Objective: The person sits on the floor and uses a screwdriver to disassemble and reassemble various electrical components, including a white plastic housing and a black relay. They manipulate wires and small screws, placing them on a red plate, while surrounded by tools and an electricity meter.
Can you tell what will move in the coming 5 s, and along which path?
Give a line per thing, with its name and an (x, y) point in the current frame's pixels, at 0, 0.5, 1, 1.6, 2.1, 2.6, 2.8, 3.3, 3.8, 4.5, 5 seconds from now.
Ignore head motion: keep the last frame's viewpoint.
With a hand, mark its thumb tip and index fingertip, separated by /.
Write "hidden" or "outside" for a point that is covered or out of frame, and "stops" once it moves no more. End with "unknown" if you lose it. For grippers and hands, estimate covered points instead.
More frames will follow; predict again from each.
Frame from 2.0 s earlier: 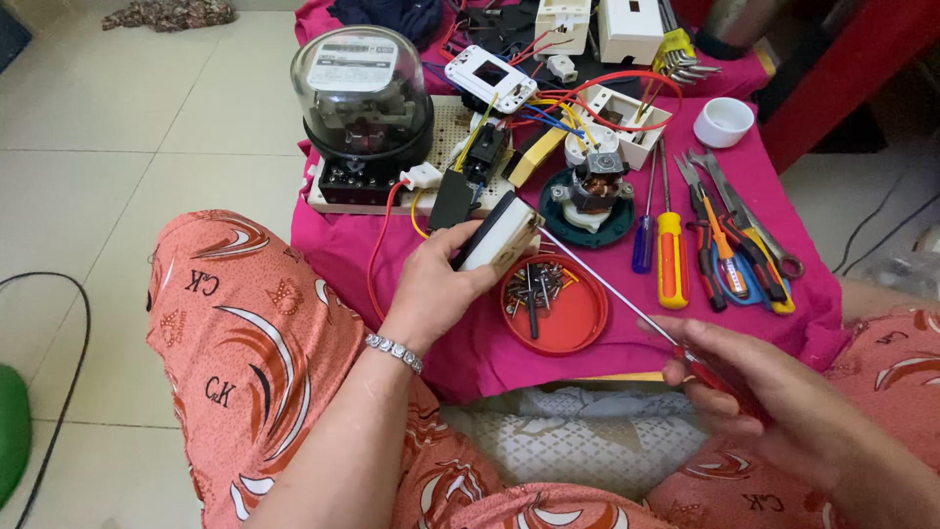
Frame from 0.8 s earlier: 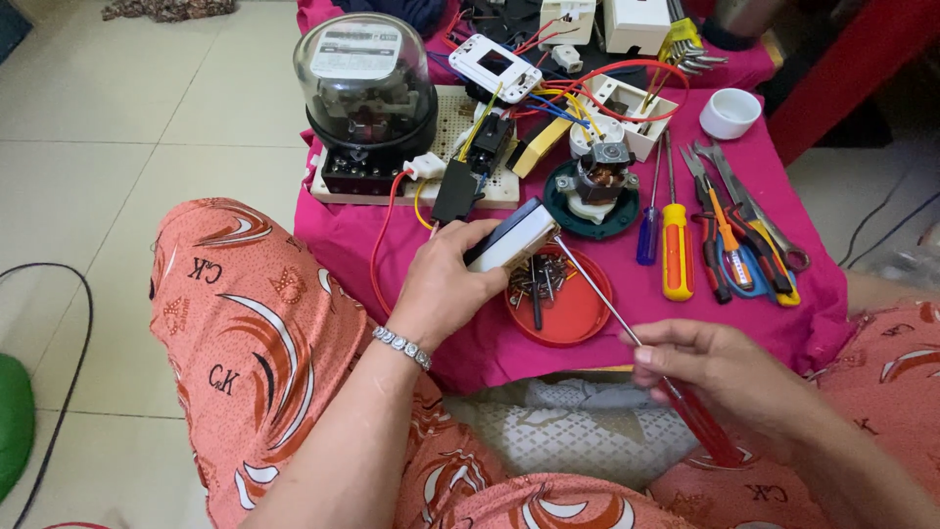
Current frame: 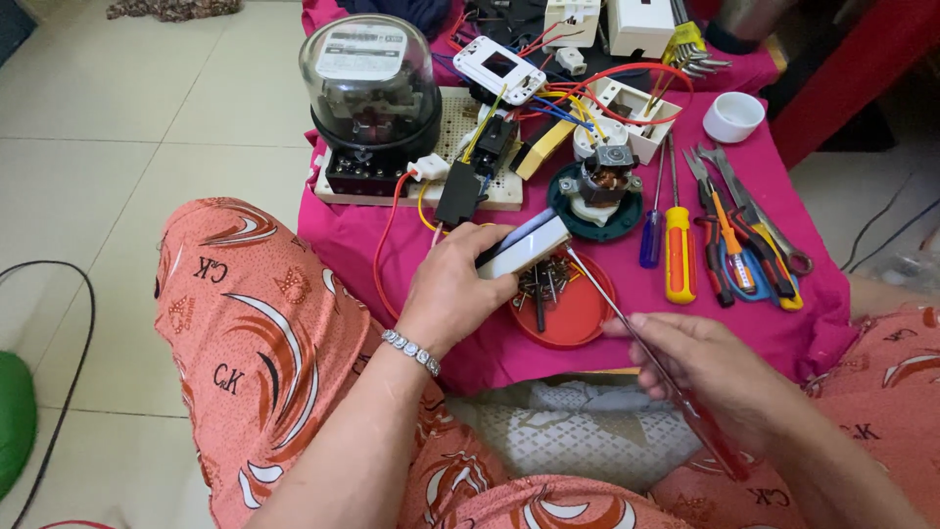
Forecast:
red-handled long screwdriver: (654, 360) (650, 349) (658, 332) (628, 308) (648, 299) (592, 282) (617, 310) (669, 293) (610, 300) (600, 306) (593, 310)
white multi-socket cover: (527, 248) (527, 248) (525, 242) (534, 249) (527, 241) (502, 222) (502, 222) (501, 213) (507, 213) (511, 216) (478, 207)
black socket base with contacts: (515, 234) (516, 233) (515, 228) (527, 233) (517, 227) (485, 215) (484, 214) (477, 206) (478, 203) (486, 210) (448, 199)
small silver screw: hidden hidden hidden hidden hidden (543, 285) (551, 274) (597, 306) stops
left hand: (506, 281)/(516, 234) (513, 283)/(514, 233) (509, 278)/(508, 229) (513, 283)/(520, 235) (510, 277)/(512, 229) (494, 258)/(483, 213) (494, 258)/(483, 212) (505, 238)/(479, 211) (503, 222)/(491, 211) (516, 252)/(495, 211) (487, 223)/(462, 202)
right hand: (640, 319)/(605, 335) (616, 314)/(611, 311) (620, 280)/(606, 285) (577, 245)/(569, 258) (590, 269)/(590, 268) (546, 293)/(544, 279) (558, 285)/(558, 270) (635, 240)/(633, 299) (569, 280)/(559, 298) (546, 287)/(540, 299) (573, 308)/(558, 296)

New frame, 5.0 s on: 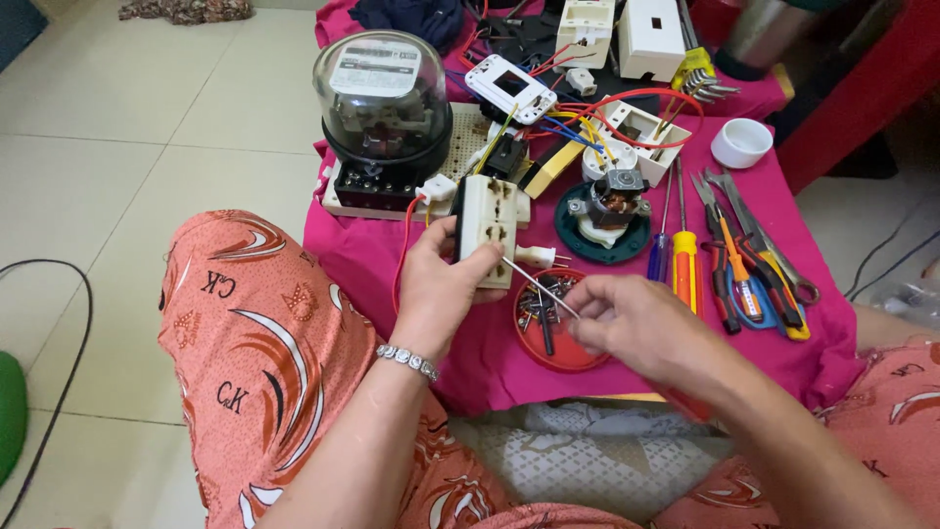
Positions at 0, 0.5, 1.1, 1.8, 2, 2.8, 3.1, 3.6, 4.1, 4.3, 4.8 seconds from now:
red-handled long screwdriver: (602, 335) (603, 345) (643, 362) (641, 373) (637, 372) (639, 355) (634, 353) (631, 352) (630, 362) (629, 363) (638, 372)
white multi-socket cover: (489, 228) (483, 221) (511, 227) (511, 229) (512, 234) (508, 228) (496, 224) (500, 227) (503, 228) (500, 226) (512, 227)
black socket base with contacts: (460, 219) (452, 212) (486, 220) (486, 222) (487, 226) (481, 221) (467, 213) (473, 218) (477, 221) (472, 217) (484, 218)
left hand: (499, 245)/(473, 222) (486, 241)/(473, 216) (509, 259)/(493, 226) (509, 260)/(489, 222) (509, 264)/(487, 227) (504, 266)/(481, 219) (493, 257)/(470, 212) (494, 265)/(474, 213) (499, 264)/(478, 220) (497, 261)/(480, 223) (496, 267)/(490, 219)
right hand: (583, 332)/(567, 319) (622, 391)/(586, 333) (684, 357)/(654, 388) (664, 361)/(658, 388) (653, 366)/(616, 375) (651, 361)/(613, 345) (643, 361)/(610, 338) (642, 360)/(608, 340) (642, 368)/(608, 349) (632, 378)/(605, 342) (662, 359)/(602, 351)

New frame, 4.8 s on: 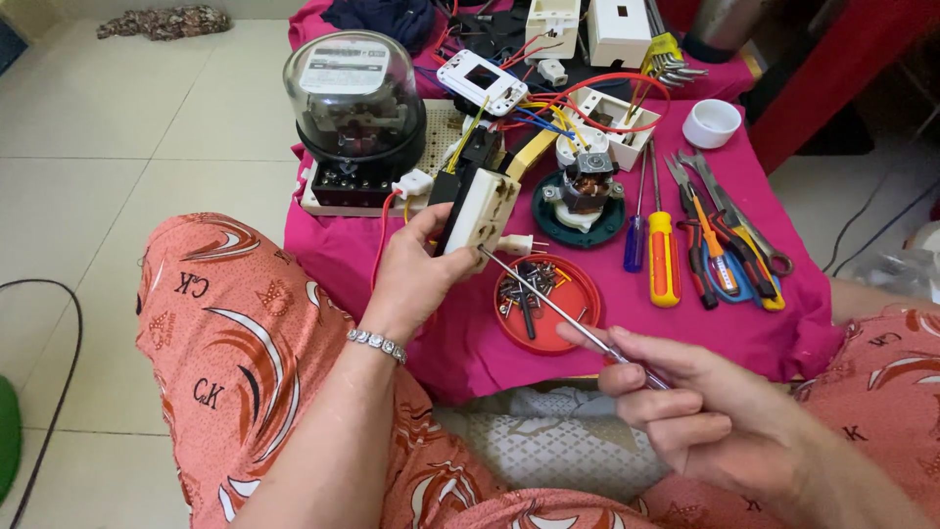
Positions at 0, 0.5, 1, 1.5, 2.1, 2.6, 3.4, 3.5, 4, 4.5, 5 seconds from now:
red-handled long screwdriver: (608, 350) (604, 354) (609, 339) (606, 351) (604, 359) (611, 366) (619, 365) (617, 377) (616, 359) (614, 354) (612, 370)
white multi-socket cover: (483, 217) (482, 217) (481, 220) (488, 223) (489, 226) (493, 229) (502, 230) (508, 229) (492, 226) (488, 223) (496, 228)
black socket base with contacts: (455, 210) (454, 209) (454, 213) (462, 216) (463, 220) (468, 223) (479, 224) (484, 223) (469, 220) (463, 218) (474, 222)
left hand: (470, 258)/(463, 211) (467, 258)/(456, 213) (470, 260)/(454, 215) (474, 264)/(461, 218) (478, 264)/(463, 221) (478, 269)/(465, 221) (489, 269)/(475, 222) (491, 269)/(480, 221) (475, 267)/(467, 219) stops
right hand: (630, 335)/(574, 332) (609, 337)/(558, 336) (603, 357)/(585, 311) (618, 359)/(580, 338) (631, 345)/(635, 370) (604, 380)/(584, 340) (637, 375)/(625, 373) (646, 371)/(662, 406) (607, 380)/(595, 330) (623, 386)/(594, 329) (622, 379)/(588, 346)

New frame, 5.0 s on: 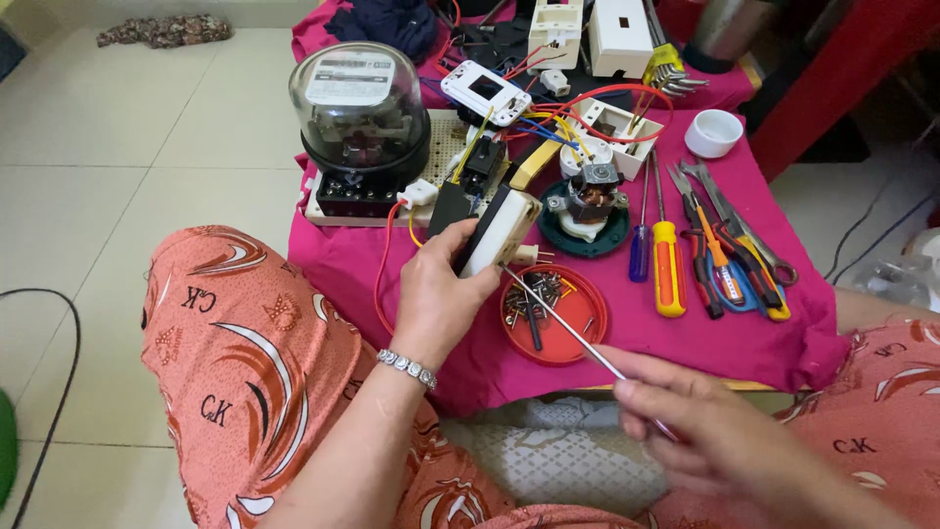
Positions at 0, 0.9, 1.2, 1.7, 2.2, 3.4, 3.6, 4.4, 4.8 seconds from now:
red-handled long screwdriver: (620, 378) (630, 358) (625, 372) (628, 344) (627, 345) (616, 360) (621, 356) (633, 350) (632, 347)
white multi-socket cover: (502, 235) (499, 232) (503, 234) (492, 228) (489, 232) (490, 237) (491, 237) (483, 233) (482, 230)
black socket base with contacts: (480, 229) (474, 228) (478, 228) (466, 224) (464, 228) (467, 233) (467, 234) (457, 228) (456, 227)
left hand: (485, 274)/(475, 225) (485, 274)/(471, 227) (490, 274)/(474, 229) (477, 268)/(462, 219) (476, 272)/(459, 227) (478, 277)/(461, 232) (478, 276)/(463, 233) (483, 262)/(459, 231) (485, 261)/(452, 229)
right hand: (630, 387)/(595, 354) (631, 381)/(612, 338) (652, 386)/(605, 356) (664, 343)/(642, 369) (644, 383)/(610, 323) (645, 363)/(624, 387) (632, 385)/(613, 350) (651, 363)/(618, 348) (647, 354)/(618, 342)

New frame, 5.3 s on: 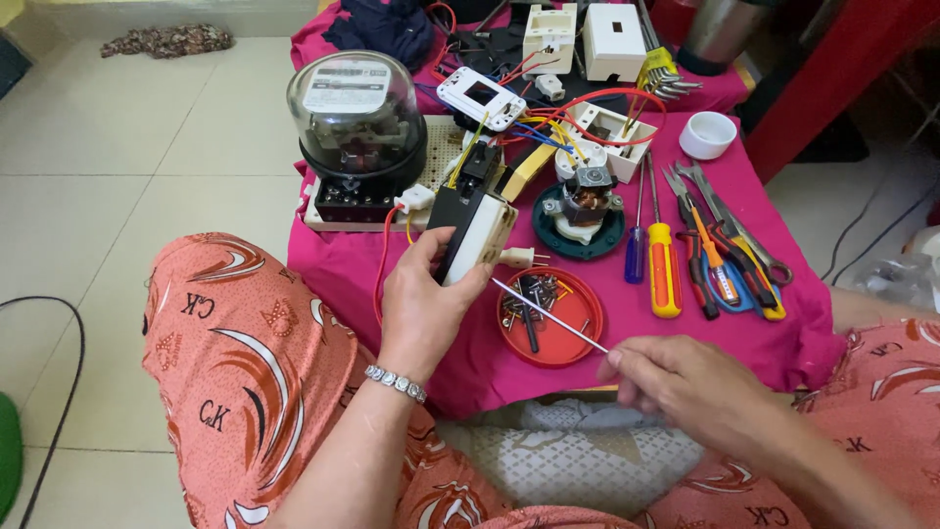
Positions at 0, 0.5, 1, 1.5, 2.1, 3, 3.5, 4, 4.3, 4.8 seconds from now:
red-handled long screwdriver: (620, 359) (620, 341) (619, 342) (616, 347) (621, 352) (596, 349) (591, 350) (588, 353) (588, 350) (593, 319)
white multi-socket cover: (483, 240) (477, 237) (481, 238) (487, 238) (494, 244) (528, 252) (526, 255) (527, 257) (531, 256) (518, 252)
black socket base with contacts: (458, 235) (453, 232) (456, 234) (462, 234) (471, 239) (504, 250) (505, 250) (506, 252) (510, 251) (500, 247)
left hand: (484, 270)/(457, 237) (479, 265)/(451, 233) (489, 270)/(462, 233) (496, 271)/(467, 232) (501, 276)/(474, 239) (527, 297)/(506, 245) (526, 298)/(507, 239) (524, 298)/(507, 240) (525, 300)/(511, 246) (517, 294)/(499, 243)
right hand: (620, 360)/(605, 393) (608, 345)/(599, 354) (602, 353)/(594, 341) (590, 347)/(589, 345) (589, 334)/(580, 348) (543, 273)/(539, 299) (537, 274)/(537, 294) (535, 276)/(532, 293) (538, 279)/(540, 291) (547, 298)/(550, 297)

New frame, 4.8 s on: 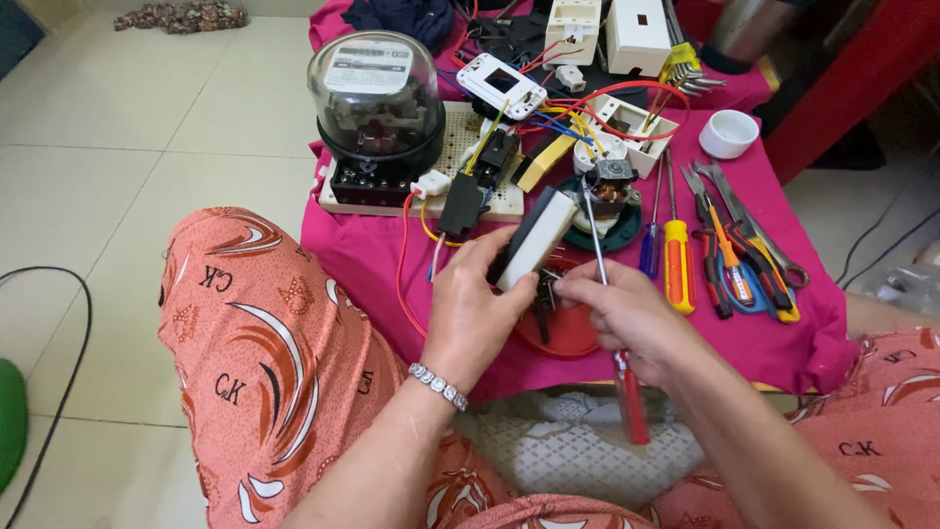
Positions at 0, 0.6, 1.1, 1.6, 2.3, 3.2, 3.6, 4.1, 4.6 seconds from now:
red-handled long screwdriver: (609, 312) (669, 309) (658, 300) (612, 294) (655, 298) (754, 243) (724, 181) (689, 144) (693, 118)
white multi-socket cover: (538, 241) (505, 227) (529, 227) (550, 243) (617, 234) (708, 199) (675, 163) (653, 152) (653, 152)
black socket base with contacts: (520, 235) (479, 220) (504, 225) (538, 244) (536, 242) (503, 222) (499, 213) (495, 205) (491, 204)
white junction box with wires: (630, 135) (630, 135) (630, 135) (630, 135) (630, 135) (630, 135) (630, 135) (622, 118) (629, 105)
small silver screw: (554, 282) (601, 289) (591, 313) stops
left hand: (535, 283)/(519, 231) (513, 252)/(484, 227) (534, 261)/(506, 234) (560, 285)/(534, 242) (536, 263)/(520, 232) (513, 252)/(495, 221) (510, 242)/(489, 215) (508, 233)/(484, 207) (503, 232)/(479, 205)
right hand: (563, 289)/(566, 288) (615, 299)/(621, 286) (606, 274)/(607, 269) (547, 258)/(570, 238) (608, 236)/(607, 229) (698, 207)/(742, 205) (681, 177)/(689, 172) (653, 160)/(652, 154) (662, 130)/(663, 135)

